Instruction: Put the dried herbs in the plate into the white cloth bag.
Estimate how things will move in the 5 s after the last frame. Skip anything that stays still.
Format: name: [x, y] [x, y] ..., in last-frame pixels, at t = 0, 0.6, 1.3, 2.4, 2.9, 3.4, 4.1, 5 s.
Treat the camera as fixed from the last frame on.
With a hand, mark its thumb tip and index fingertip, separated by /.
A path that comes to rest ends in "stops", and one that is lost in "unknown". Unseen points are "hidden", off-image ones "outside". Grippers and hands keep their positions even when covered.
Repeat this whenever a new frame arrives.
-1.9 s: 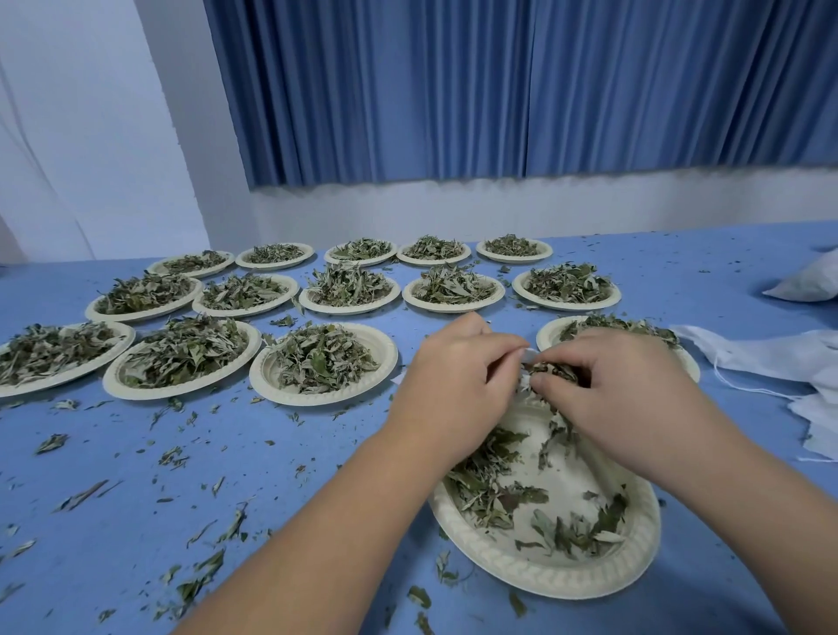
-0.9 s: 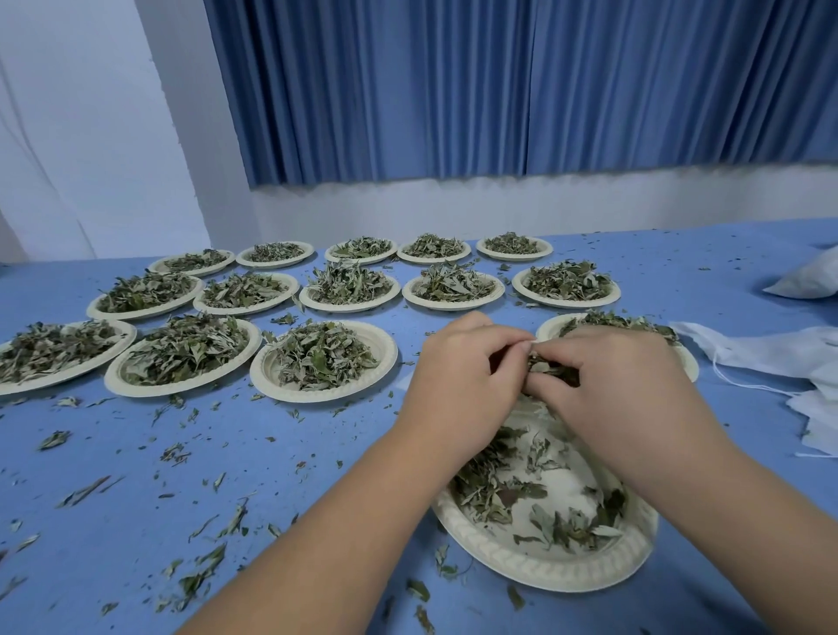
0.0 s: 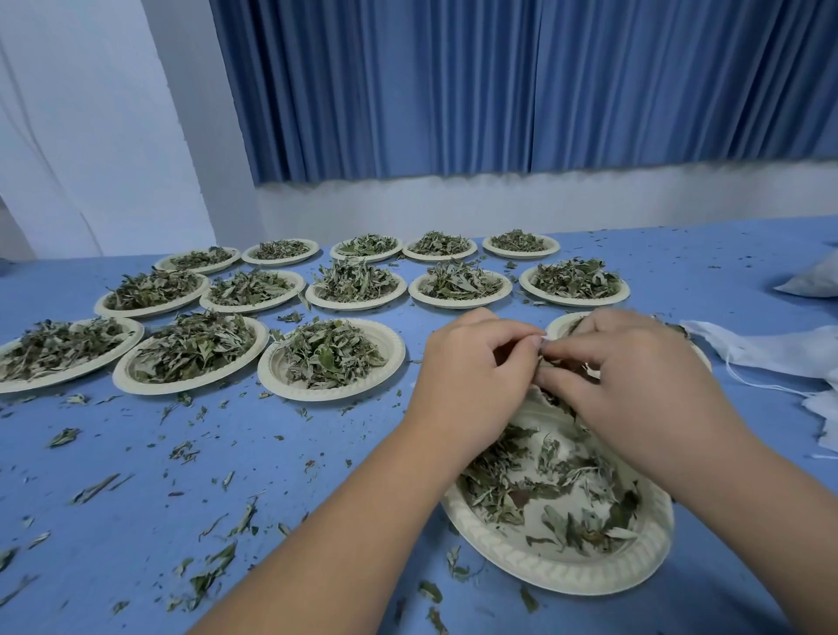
white cloth bag: [538, 356] [533, 361] [520, 354] [520, 362] [530, 369] [514, 359] [507, 359] [488, 330]
bunch of dried herbs: [560, 365] [549, 375] [537, 355] [529, 363] [536, 482] [536, 482] [536, 482] [514, 481]
left hand: [532, 334]/[549, 333] [515, 325]/[531, 327] [504, 316]/[520, 317] [515, 324]/[534, 324] [516, 322]/[545, 329] [491, 314]/[510, 311] [481, 309]/[497, 311] [454, 298]/[472, 303]
right hand: [530, 369]/[526, 361] [540, 336]/[550, 324] [528, 369]/[535, 344] [520, 363]/[529, 349] [512, 365]/[506, 356] [491, 341]/[494, 348] [497, 361]/[490, 338] [478, 526]/[434, 442]

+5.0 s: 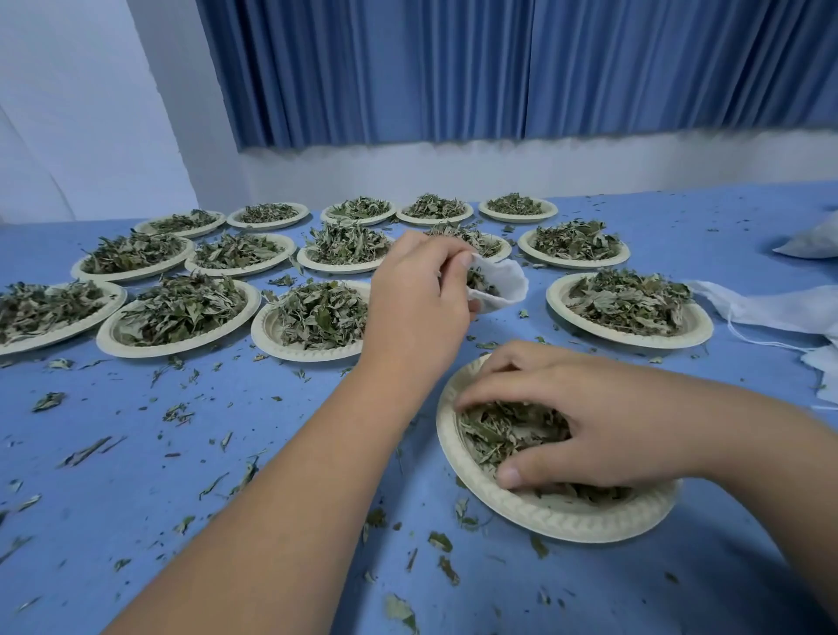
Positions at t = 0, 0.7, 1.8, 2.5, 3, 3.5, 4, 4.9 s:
white cloth bag: [495, 284] [498, 297] [521, 323] [542, 325] stops
bunch of dried herbs: [521, 436] [517, 436] [550, 320] [568, 309] [572, 311] [576, 311] [571, 305] [545, 311]
left hand: [459, 251]/[478, 256] [468, 263]/[480, 266] [505, 284]/[516, 293] [534, 288]/[549, 299] [537, 287]/[555, 300] [537, 287]/[556, 302] [538, 285]/[561, 299] [527, 280]/[552, 294]
right hand: [488, 478]/[441, 397] [484, 458]/[453, 426] [533, 320]/[522, 322] [539, 303]/[552, 303] [538, 314]/[542, 310] [537, 323]/[542, 307] [539, 320]/[552, 307] [537, 303]/[530, 293]

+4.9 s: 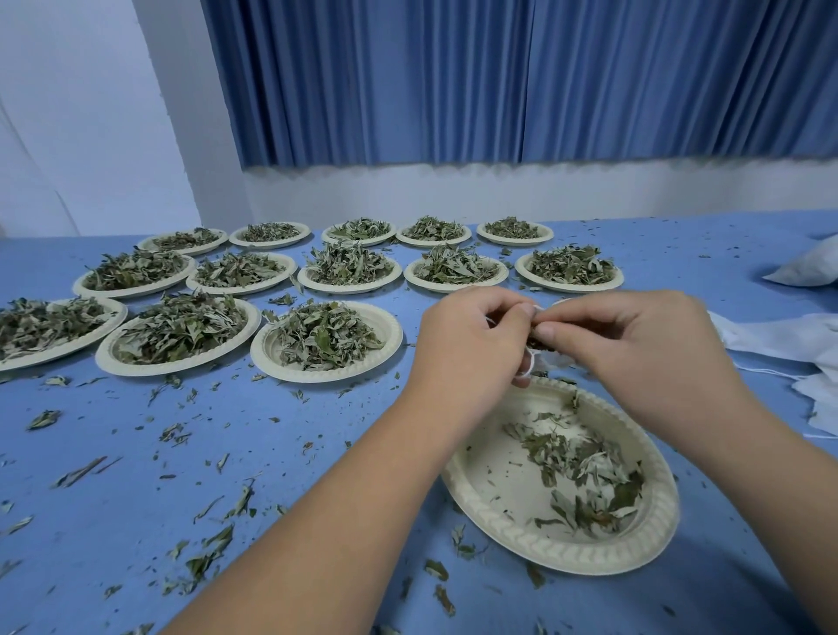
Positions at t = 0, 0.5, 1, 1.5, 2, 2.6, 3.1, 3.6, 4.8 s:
white cloth bag: [541, 348] [561, 360] [559, 360] [529, 336] [525, 337] [517, 334] [519, 334] [520, 335] [511, 319]
bunch of dried herbs: [541, 338] [580, 474] [580, 474] [580, 474] [577, 466] [567, 491] [538, 476] [527, 481] [495, 496]
left hand: [524, 307]/[547, 321] [546, 318]/[570, 337] [544, 314]/[566, 330] [499, 288]/[521, 295] [495, 288]/[519, 293] [485, 287]/[506, 294] [485, 291]/[506, 298] [489, 293]/[506, 300] [477, 281]/[489, 281]
right hand: [533, 329]/[526, 321] [535, 344]/[542, 319] [532, 349]/[519, 345] [601, 452]/[547, 352] [586, 536]/[522, 408] [609, 560]/[503, 422] [553, 518]/[487, 420] [519, 522]/[457, 450] [479, 484]/[527, 500]

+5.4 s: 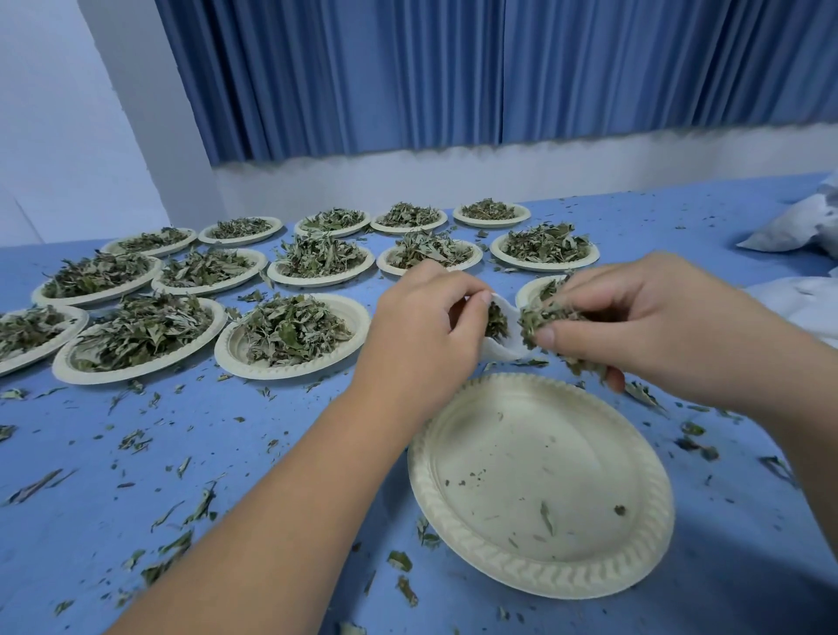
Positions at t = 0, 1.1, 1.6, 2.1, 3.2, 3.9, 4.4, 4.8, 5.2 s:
white cloth bag: [500, 330] [529, 337] [528, 356] [504, 325] [530, 329] [513, 324] [488, 311] stops
bunch of dried herbs: [553, 322] [552, 335] [546, 343] [508, 320] [526, 317] [499, 313] [478, 300] stops
left hand: [479, 291]/[489, 299] [511, 304]/[526, 313] [508, 305]/[525, 312] [472, 280]/[490, 290] [500, 286]/[525, 292] [476, 274]/[497, 283] [450, 265]/[469, 270] stops
right hand: [536, 334]/[558, 352] [515, 329]/[537, 332] [521, 332]/[519, 342] [532, 319]/[538, 290] [505, 337]/[493, 319] [542, 351]/[545, 345] [562, 437]/[563, 414] [567, 418]/[566, 439] [506, 400]/[510, 417]

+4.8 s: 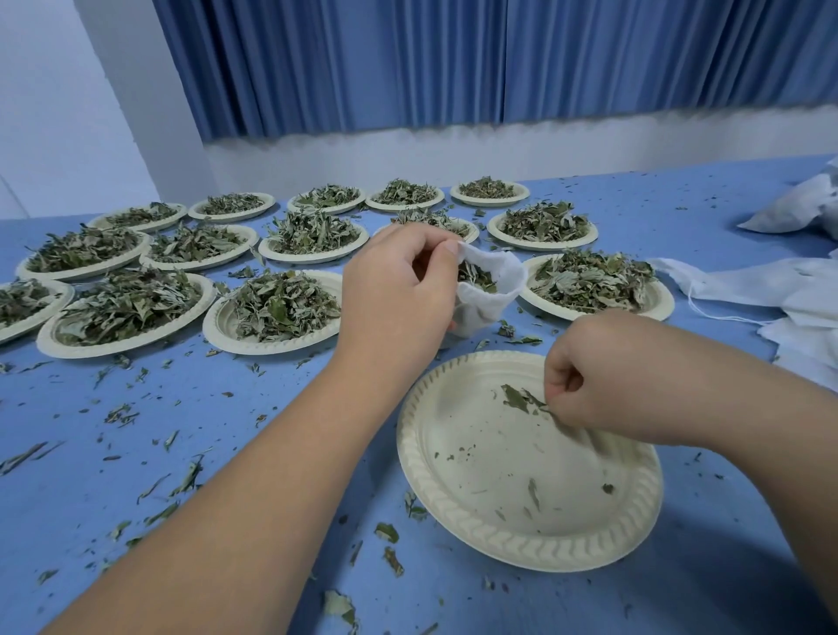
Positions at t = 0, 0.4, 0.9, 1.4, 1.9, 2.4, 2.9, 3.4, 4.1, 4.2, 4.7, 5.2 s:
white cloth bag: [487, 287] [487, 287] [487, 287] [488, 289] [487, 289] [491, 291] [510, 312] [521, 309] [545, 320] [543, 316] [439, 330] [460, 306]
bunch of dried herbs: [477, 276] [476, 275] [475, 277] [478, 278] [477, 279] [482, 281] [506, 303] hidden hidden hidden hidden hidden
left hand: [447, 238]/[465, 245] [448, 239]/[466, 246] [448, 241]/[468, 247] [450, 243]/[468, 250] [449, 243]/[469, 250] [453, 246]/[473, 253] [488, 267]/[501, 278] [502, 269]/[520, 284] [544, 291]/[561, 308] [535, 285]/[556, 305] [576, 289]/[607, 302] [591, 290]/[625, 301]
right hand: [558, 394]/[558, 415] [498, 376]/[502, 393] [454, 421]/[469, 416] [501, 437]/[486, 446] [516, 538]/[486, 476] [501, 476]/[514, 483] [521, 315]/[513, 319] [514, 305]/[510, 315] [523, 319]/[528, 315] [520, 315]/[526, 316] [557, 319]/[553, 320] [554, 317]/[543, 314]

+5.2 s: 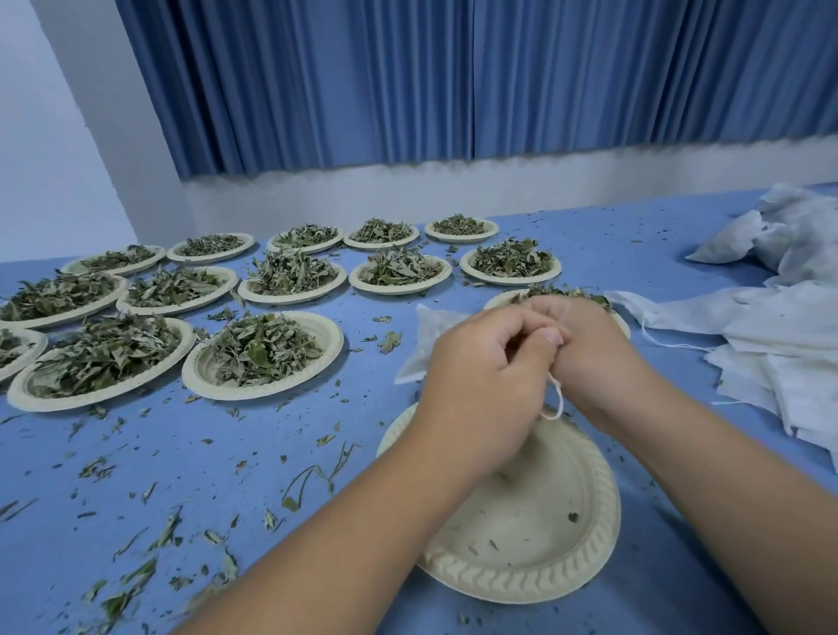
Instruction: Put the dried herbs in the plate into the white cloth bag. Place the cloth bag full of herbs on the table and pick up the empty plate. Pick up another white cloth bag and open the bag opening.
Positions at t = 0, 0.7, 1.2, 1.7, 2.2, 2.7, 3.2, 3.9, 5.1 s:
beige paper plate: [500, 495] [500, 495] [500, 495] [500, 495] [500, 495] [562, 408] [645, 246] [656, 250] [656, 250]
white cloth bag: [433, 344] [573, 275] [752, 205] [828, 221] [792, 232] stops
white cloth bag: [687, 313] [687, 313] [687, 313] [687, 313] [687, 313] [687, 313] [687, 313] [646, 298] [527, 254]
paper plate of dried herbs: [560, 305] [560, 305] [560, 305] [560, 305] [560, 305] [560, 305] [560, 305] [560, 305] [495, 438]
left hand: [546, 332]/[574, 343] [584, 197]/[609, 199] [738, 158]/[747, 163] [604, 222]/[624, 218] [450, 312]/[473, 319] [443, 305]/[460, 301] [453, 324]/[476, 322] [470, 324]/[487, 320] [403, 424]/[403, 444]
right hand: [517, 355]/[507, 352] [624, 301]/[624, 236] [765, 219]/[780, 204] [781, 224]/[780, 220] [563, 408]/[591, 413] [628, 380]/[649, 374] [690, 261]/[689, 261] [658, 299]/[668, 313] [555, 258]/[544, 256]

